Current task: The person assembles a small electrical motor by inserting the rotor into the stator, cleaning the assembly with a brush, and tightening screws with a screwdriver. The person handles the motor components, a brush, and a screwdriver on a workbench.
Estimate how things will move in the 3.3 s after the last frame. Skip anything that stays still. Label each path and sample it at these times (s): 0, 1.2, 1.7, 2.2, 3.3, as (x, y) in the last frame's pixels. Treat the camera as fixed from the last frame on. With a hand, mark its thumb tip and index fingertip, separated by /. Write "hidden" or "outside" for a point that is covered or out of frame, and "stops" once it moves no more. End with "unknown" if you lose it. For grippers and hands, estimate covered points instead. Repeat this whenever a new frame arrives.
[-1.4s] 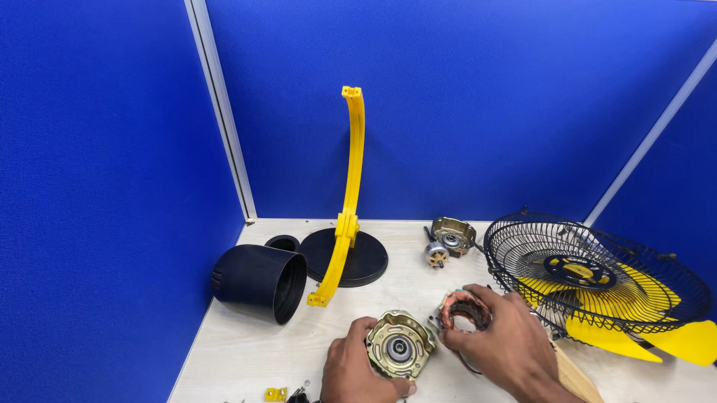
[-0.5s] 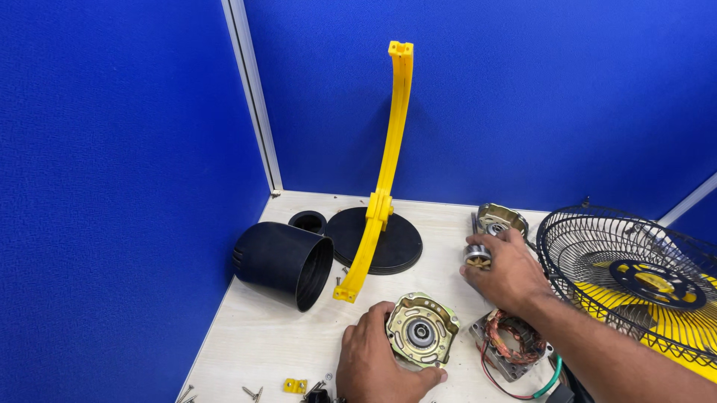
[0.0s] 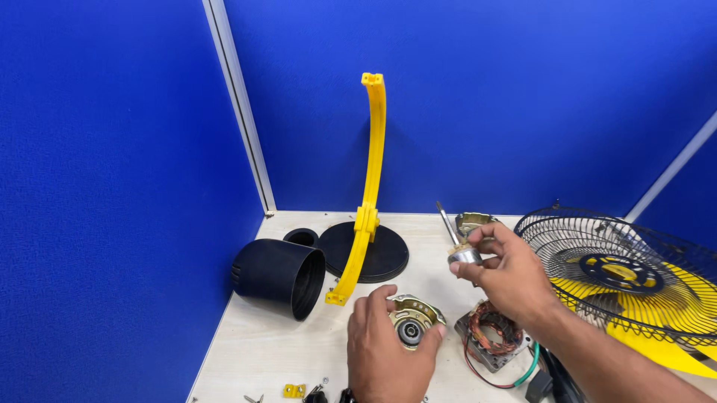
rotor with steel shaft: (464, 256) (446, 388) (432, 394) (415, 401) outside
brass-coloured motor end cover: (412, 326) (431, 346) stops
wooden brush with dark bristles: hidden (491, 380) (458, 386) (509, 388) (585, 391)
left hand: (443, 331)/(390, 285) (418, 348)/(442, 343) (394, 359)/(422, 340) (389, 375)/(422, 346) (434, 350)/(459, 352)
right hand: (450, 266)/(466, 240) outside/(516, 364) (502, 401)/(486, 348) (523, 396)/(513, 342) outside/(570, 347)

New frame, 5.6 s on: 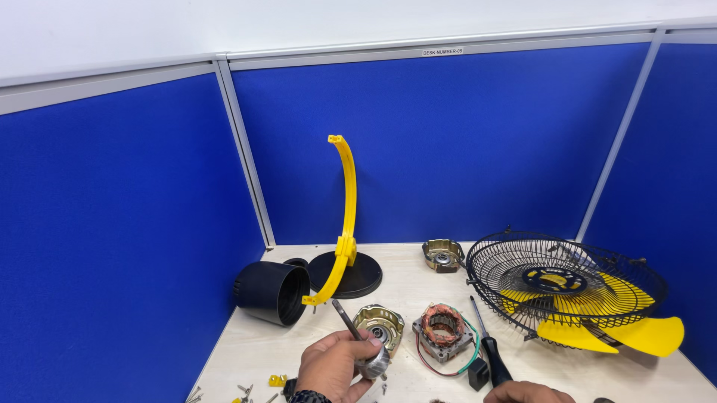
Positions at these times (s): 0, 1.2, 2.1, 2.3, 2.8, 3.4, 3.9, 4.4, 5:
rotor with steel shaft: (372, 359) (376, 317) (382, 326) (381, 323) (397, 328) (379, 316) (352, 318) (362, 318) (371, 337)
brass-coloured motor end cover: (378, 329) (378, 329) (378, 329) (381, 328) (391, 341) (371, 321) (342, 326) (358, 323) (378, 345)
left hand: (375, 344)/(370, 334) (382, 306)/(376, 307) (389, 323)/(381, 301) (394, 347)/(359, 306) (372, 376)/(369, 364) (362, 336)/(368, 314) (341, 339)/(343, 315) (353, 335)/(361, 320) (370, 356)/(362, 339)
right hand: outside/(492, 402) (476, 376)/(470, 370) (459, 349)/(451, 335) (395, 309)/(390, 269) (415, 310)/(414, 308) (401, 299)/(396, 289) (367, 292)/(382, 297) (379, 290)/(378, 287) (374, 321)/(372, 312)

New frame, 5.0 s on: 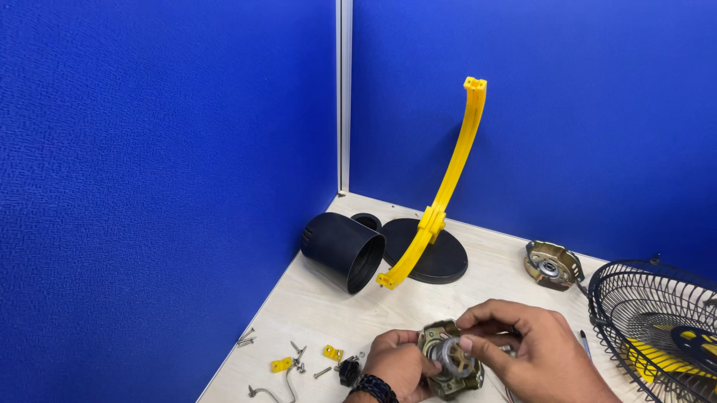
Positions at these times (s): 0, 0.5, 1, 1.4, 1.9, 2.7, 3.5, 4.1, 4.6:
stator with copper windings and wires: (530, 376) (530, 376) (530, 376) (530, 376) (564, 331) (510, 308) (474, 327) (473, 329) (471, 335)
rotor with steel shaft: (455, 357) (457, 340) (461, 340) (474, 340) stops
brass-coloured motor end cover: (450, 359) (453, 347) (459, 347) (456, 346) (457, 357) stops
left hand: (434, 364)/(424, 337) (451, 358)/(427, 321) (462, 362)/(437, 318) (458, 369)/(406, 302) (455, 355)/(411, 297) (444, 327)/(434, 290) (448, 313)/(447, 329) (445, 313)/(436, 329) (452, 314)/(446, 328)
right hand: (465, 342)/(462, 326) (484, 328)/(474, 321) (499, 325)/(488, 284) outside/(553, 324) (554, 337)/(553, 319) (476, 340)/(495, 264) (459, 378)/(472, 284) (462, 375)/(472, 296) (450, 380)/(481, 305)

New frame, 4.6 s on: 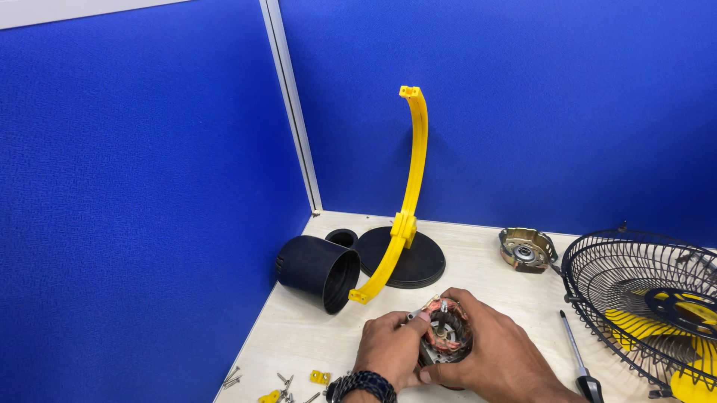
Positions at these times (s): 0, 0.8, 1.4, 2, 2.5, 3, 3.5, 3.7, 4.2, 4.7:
stator with copper windings and wires: (443, 331) (428, 331) (440, 330) (434, 331) (431, 337) (447, 334) (449, 344) (447, 345) (453, 345) (454, 348)
rotor with steel shaft: (444, 336) (444, 336) (444, 336) (444, 336) (444, 336) (444, 336) (459, 343) stops
left hand: (425, 313)/(424, 327) (399, 338)/(401, 310) (411, 356)/(413, 341) (413, 364)/(411, 341) (424, 370)/(408, 316) (435, 382)/(423, 321) (446, 384)/(428, 331) (444, 383)/(431, 331) (459, 396)/(433, 326) (471, 397)/(444, 335)
right hand: (426, 381)/(452, 299) (432, 375)/(444, 287) (442, 374)/(458, 295) (429, 368)/(449, 293) (452, 384)/(425, 294) (443, 365)/(470, 313) (464, 376)/(458, 308) (469, 377)/(461, 316) (459, 371)/(477, 317) (464, 371)/(471, 320)

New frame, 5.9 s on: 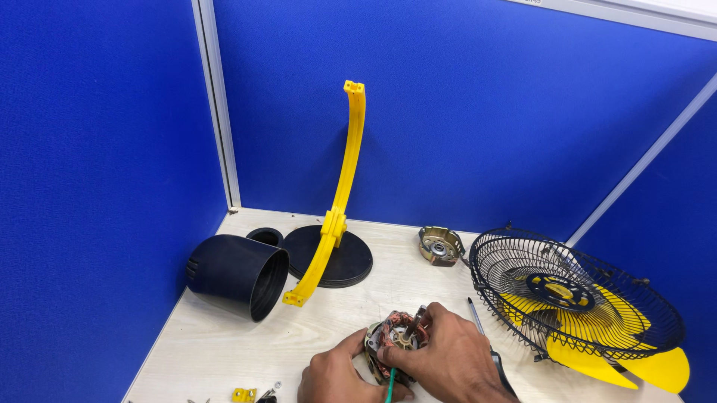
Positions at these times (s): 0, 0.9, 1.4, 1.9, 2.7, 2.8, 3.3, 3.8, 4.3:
stator with copper windings and wires: (399, 340) (406, 348) (401, 350) (396, 351) (396, 352) stops
rotor with steel shaft: (403, 337) (411, 345) (406, 348) (400, 347) (399, 348) (399, 349) stops
brass-coloured motor end cover: (384, 351) (390, 361) (382, 362) stops
left hand: (408, 395)/(376, 336) (408, 400)/(374, 322) (408, 389)/(376, 331) (400, 392)/(365, 324) (405, 389)/(373, 333) (403, 385)/(370, 329) (406, 385)/(378, 326) (393, 389)/(366, 324) (384, 395)/(366, 335)
right hand: (386, 357)/(428, 335) (411, 397)/(392, 313) (401, 396)/(396, 329) (387, 389)/(394, 325) (394, 396)/(389, 321) (396, 399)/(388, 315) (410, 393)/(398, 316) (415, 395)/(396, 321) (405, 394)/(391, 320)

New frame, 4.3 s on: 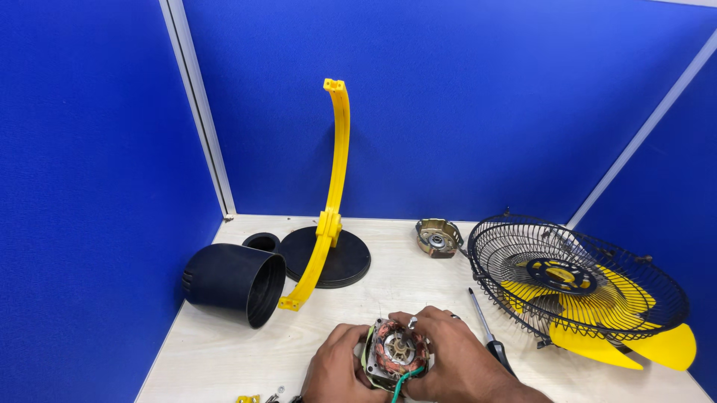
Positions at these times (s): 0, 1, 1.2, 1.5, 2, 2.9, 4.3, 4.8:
stator with copper windings and wires: (397, 351) (404, 355) (406, 352) (398, 350) (406, 337) stops
rotor with steel shaft: (399, 349) (404, 353) (406, 349) (396, 348) (398, 333) (398, 333) hidden hidden
brass-coloured motor end cover: (385, 362) (401, 371) (408, 373) (404, 369) (410, 359) stops
brass-coloured motor end cover: (438, 238) (438, 238) (438, 238) (438, 238) (438, 238) (429, 271) (406, 321) (408, 310)
wooden brush with dark bristles: hidden hidden hidden hidden hidden outside (489, 330) (476, 322)
left hand: (390, 390)/(369, 332) (407, 400)/(368, 325) outside/(374, 316) (397, 399)/(376, 321) (395, 353)/(383, 277) (467, 263)/(447, 268) (375, 317)/(406, 322) (356, 298)/(390, 303)
right hand: (407, 390)/(391, 316) (441, 394)/(437, 354) (445, 366)/(441, 342) (440, 341)/(441, 313) (416, 284)/(418, 253) (512, 267)/(506, 254) (494, 345)/(493, 349) (492, 342)/(494, 320)

